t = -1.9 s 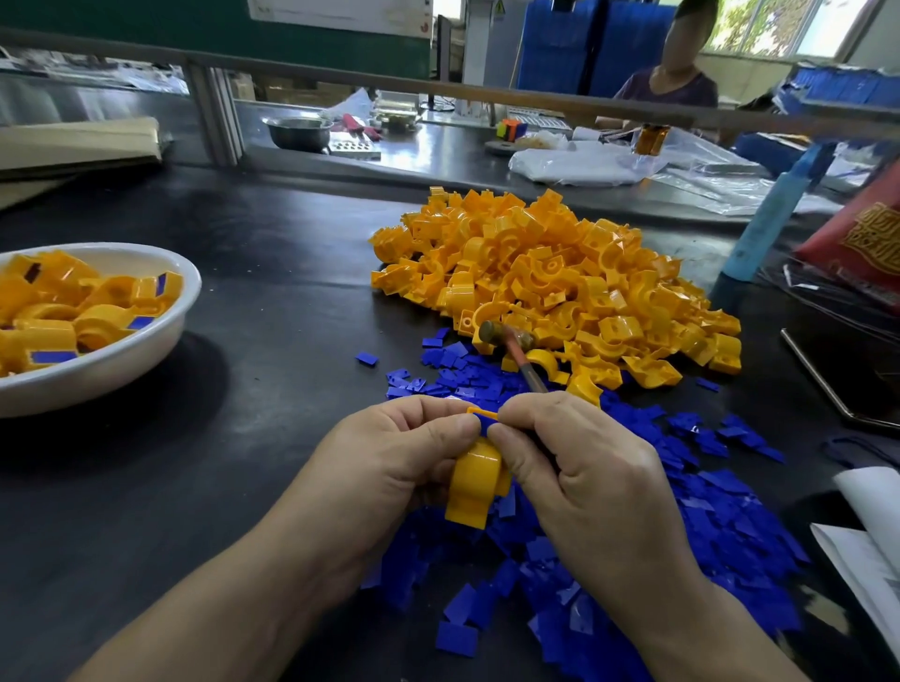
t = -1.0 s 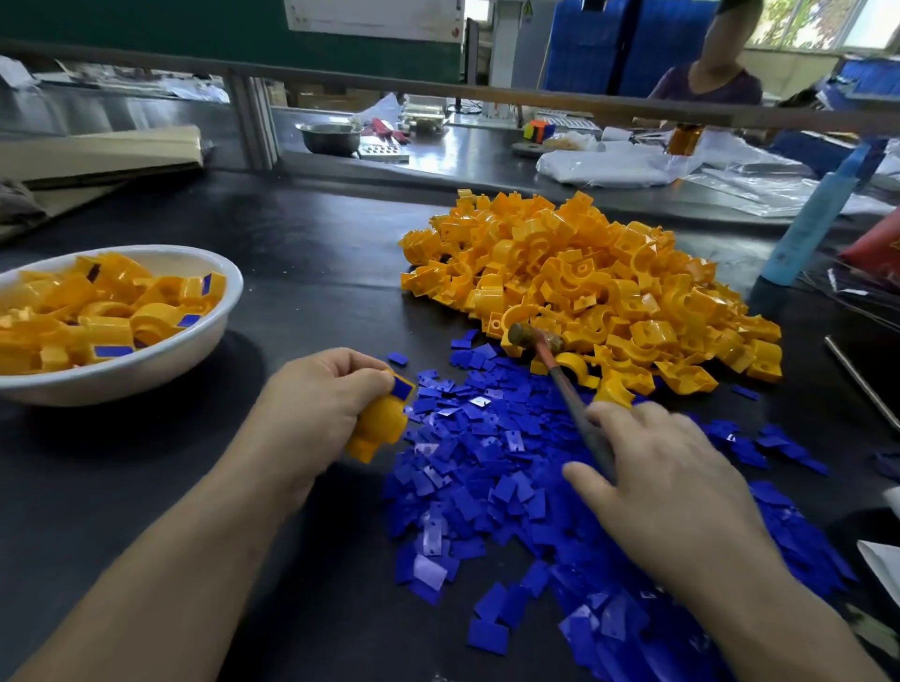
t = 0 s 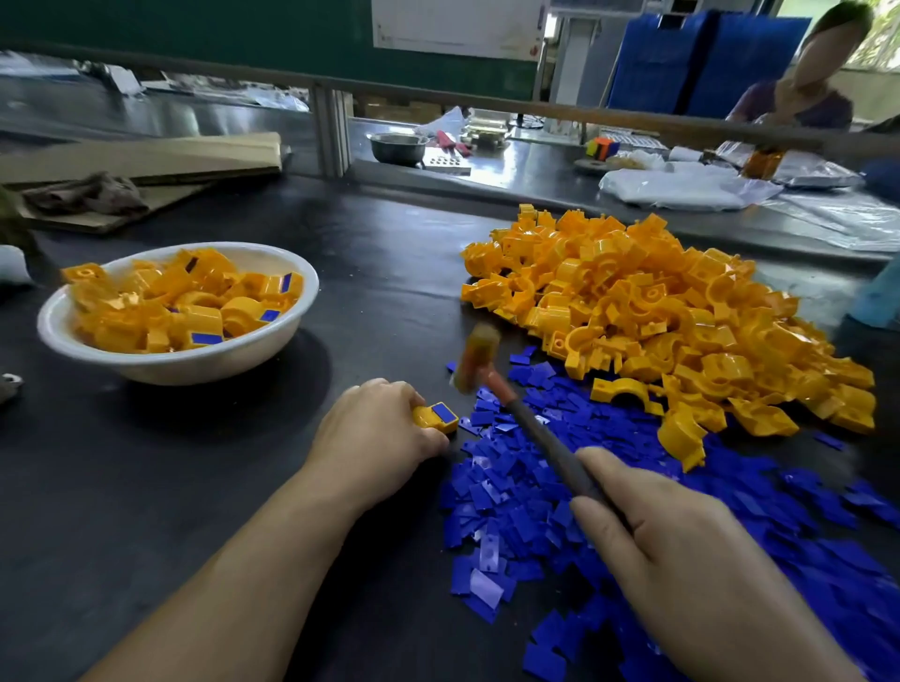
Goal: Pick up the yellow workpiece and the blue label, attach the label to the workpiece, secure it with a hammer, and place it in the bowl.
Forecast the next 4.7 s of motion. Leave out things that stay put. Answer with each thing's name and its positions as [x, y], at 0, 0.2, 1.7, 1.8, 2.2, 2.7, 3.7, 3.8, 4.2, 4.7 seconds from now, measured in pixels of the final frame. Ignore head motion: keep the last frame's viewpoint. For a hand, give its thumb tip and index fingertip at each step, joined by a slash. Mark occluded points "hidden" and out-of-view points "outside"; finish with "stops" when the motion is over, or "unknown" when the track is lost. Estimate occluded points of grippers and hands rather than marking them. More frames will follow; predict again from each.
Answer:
small hammer with grey and red handle: [548, 447] [542, 453] [611, 427] stops
yellow plastic pipe clamp: [430, 418] [431, 418] [240, 314] stops
yellow plastic pipe clamp: [682, 436] [682, 436] [682, 436] [682, 436] [693, 427] [641, 411] [537, 436] [549, 448] [573, 481] [580, 494]
left hand: [447, 433]/[427, 405] [447, 434]/[426, 411] [270, 264]/[356, 289] [303, 273]/[389, 299] [398, 303]/[467, 349] [556, 403]/[564, 412] [533, 415]/[519, 392] [542, 425]/[532, 403] [572, 450]/[584, 429] [577, 466]/[576, 436]

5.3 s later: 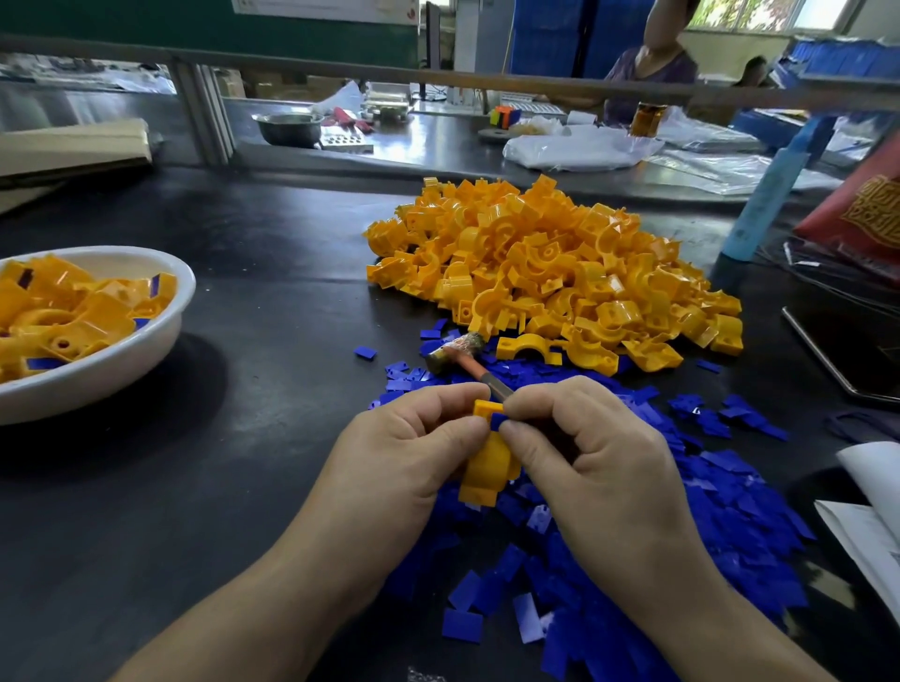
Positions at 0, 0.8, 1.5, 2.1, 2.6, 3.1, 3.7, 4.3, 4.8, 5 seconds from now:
small hammer with grey and red handle: [495, 385] [495, 385] [495, 385] [495, 385] [495, 385] [527, 414] [462, 403] [435, 409] [420, 430] [454, 397]
yellow plastic pipe clamp: [487, 458] [497, 467] [498, 482] [497, 477] [501, 480] [332, 430] [339, 406] stops
small blue plastic label: [498, 420] [497, 420] [490, 430] [493, 430] [495, 432] [346, 408] [352, 393] stops
left hand: [476, 431]/[490, 395] [485, 426]/[506, 397] [491, 434]/[510, 412] [495, 425]/[506, 408] [489, 427]/[511, 411] [327, 386]/[352, 393] [338, 418]/[312, 412] [348, 413]/[314, 404] [344, 408]/[313, 401] [344, 405]/[312, 399]
right hand: [502, 427]/[489, 415] [508, 433]/[495, 393] [501, 440]/[488, 414] [508, 436]/[490, 406] [502, 434]/[494, 411] [524, 445]/[532, 400] [492, 442]/[480, 439] [461, 456]/[441, 417] [435, 445]/[428, 409] [476, 437]/[470, 411]

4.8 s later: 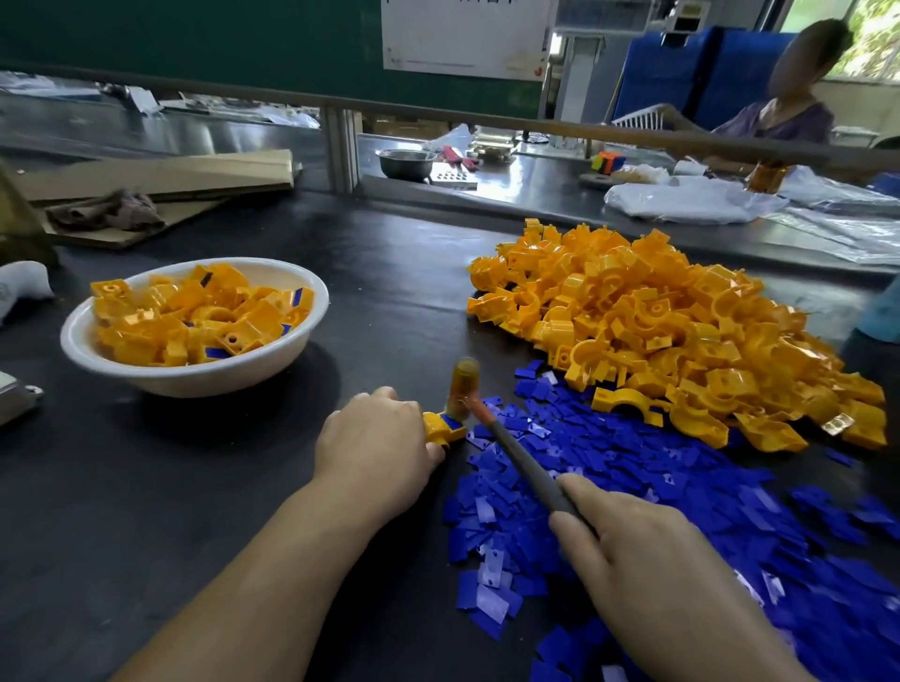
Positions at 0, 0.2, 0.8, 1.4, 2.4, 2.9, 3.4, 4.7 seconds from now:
small hammer with grey and red handle: [532, 471] [567, 445] [641, 479] stops
yellow plastic pipe clamp: [440, 429] [439, 427] [254, 318] [254, 318] [254, 318] [254, 318] [254, 318] hidden
yellow plastic pipe clamp: hidden hidden hidden hidden [739, 477] [710, 463] [676, 448] [611, 461]
left hand: [443, 432]/[414, 420] [443, 430]/[413, 418] [290, 282]/[361, 307] [474, 373]/[485, 413] [360, 409]/[363, 413] unknown
right hand: [544, 488]/[536, 452] [584, 489]/[578, 461] [659, 539]/[658, 500] [649, 414]/[667, 362] [752, 462]/[743, 439] unknown

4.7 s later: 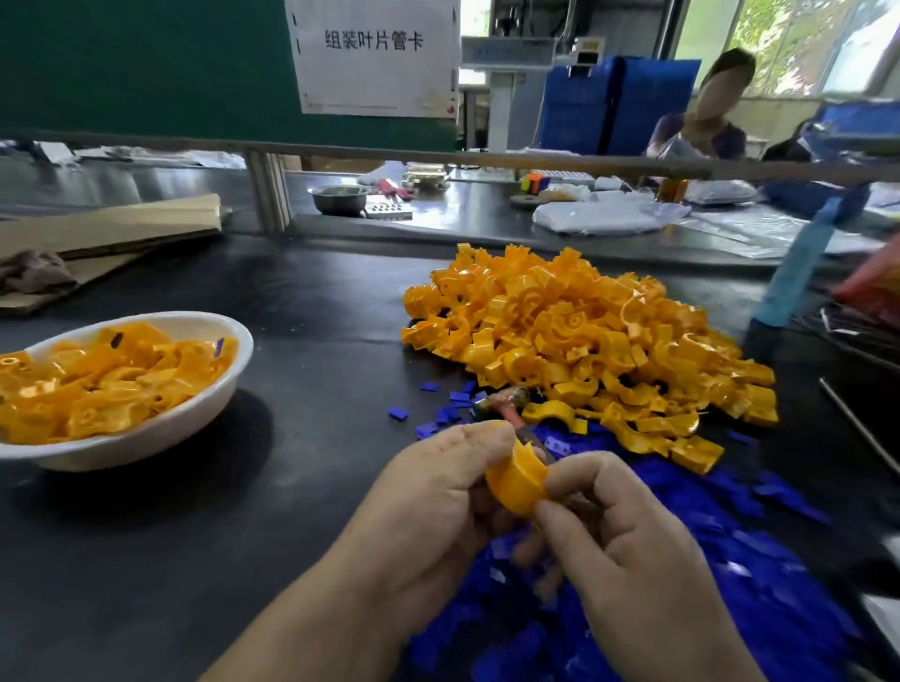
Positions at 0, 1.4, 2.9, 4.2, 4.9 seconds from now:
small hammer with grey and red handle: [517, 422] [517, 422] [517, 422] [551, 483] [556, 398]
yellow plastic pipe clamp: [516, 478] [486, 493] [535, 528] [384, 496] [381, 467]
small blue plastic label: hidden hidden [544, 487] [395, 477] [388, 461]
left hand: [511, 438]/[534, 448] [489, 470]/[485, 449] [538, 499]/[544, 475] [383, 456]/[389, 472] [382, 469]/[362, 457]
right hand: [529, 511]/[537, 502] [591, 505]/[612, 499] [552, 504]/[536, 464] [548, 516]/[559, 462] [570, 474]/[558, 451]

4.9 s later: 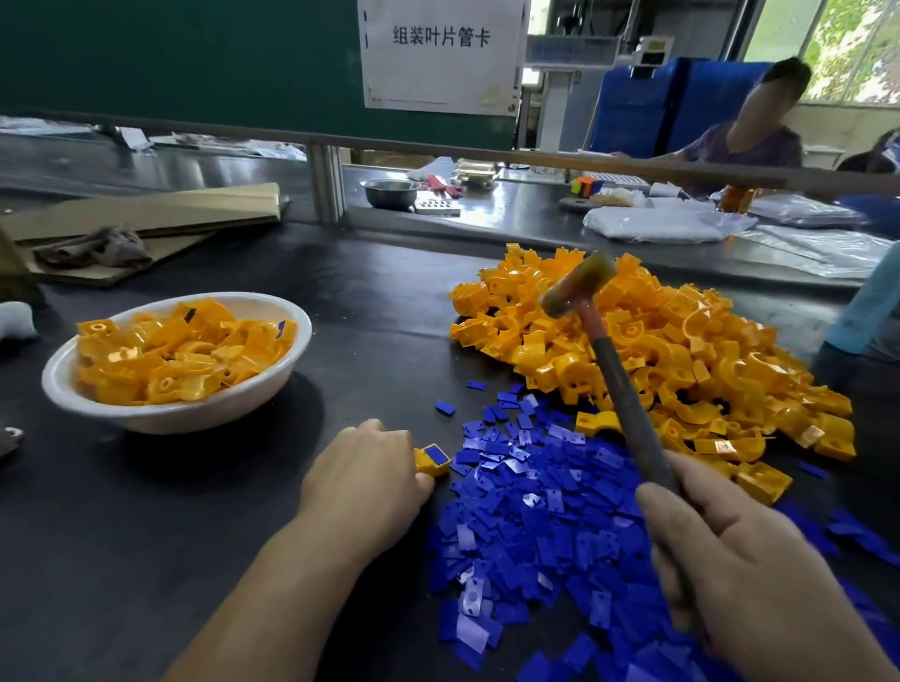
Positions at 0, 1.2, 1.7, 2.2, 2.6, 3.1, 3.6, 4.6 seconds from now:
small hammer with grey and red handle: [629, 408] [533, 479] [584, 496] [623, 508] stops
yellow plastic pipe clamp: [429, 460] [431, 460] [362, 337] hidden hidden hidden hidden hidden
yellow plastic pipe clamp: hidden hidden hidden hidden hidden [675, 460] [617, 483] [522, 474]
left hand: [431, 462]/[410, 448] [430, 460]/[413, 447] [364, 338]/[377, 366] [309, 317]/[384, 346] [408, 365]/[460, 409] [447, 385]/[485, 421] [620, 484]/[622, 466] [528, 459]/[522, 441]
right hand: [636, 487]/[625, 463] [556, 514]/[550, 456] unknown

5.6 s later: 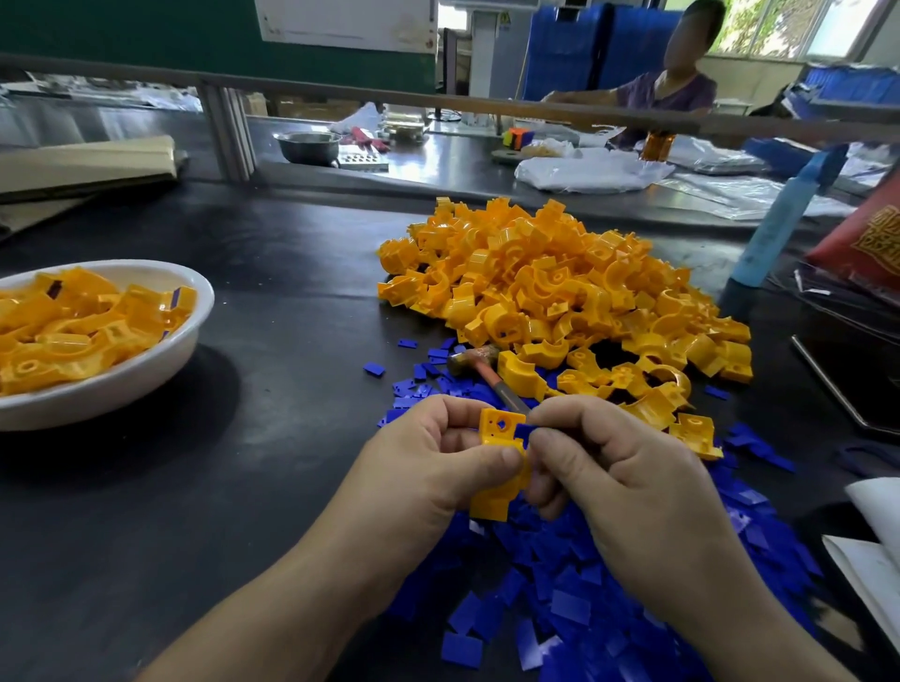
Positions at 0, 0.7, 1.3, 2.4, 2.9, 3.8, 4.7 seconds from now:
small hammer with grey and red handle: [506, 395] [506, 395] [506, 395] [556, 421] [491, 408] [443, 422] [463, 433]
yellow plastic pipe clamp: [499, 467] [518, 480] [523, 495] [361, 442] [357, 421] stops
small blue plastic label: [523, 432] [519, 426] [518, 435] [374, 423] [365, 412] stops
left hand: [519, 461]/[497, 414] [521, 431]/[531, 426] [513, 448]/[526, 443] [362, 389]/[367, 410] [365, 429]/[335, 413] [360, 423]/[329, 419] [360, 419]/[328, 411]
right hand: [534, 439]/[513, 435] [540, 441]/[515, 419] [541, 449]/[520, 431] [584, 437]/[571, 415] [517, 461]/[503, 450] [479, 475]/[472, 467] [509, 468]/[508, 463]

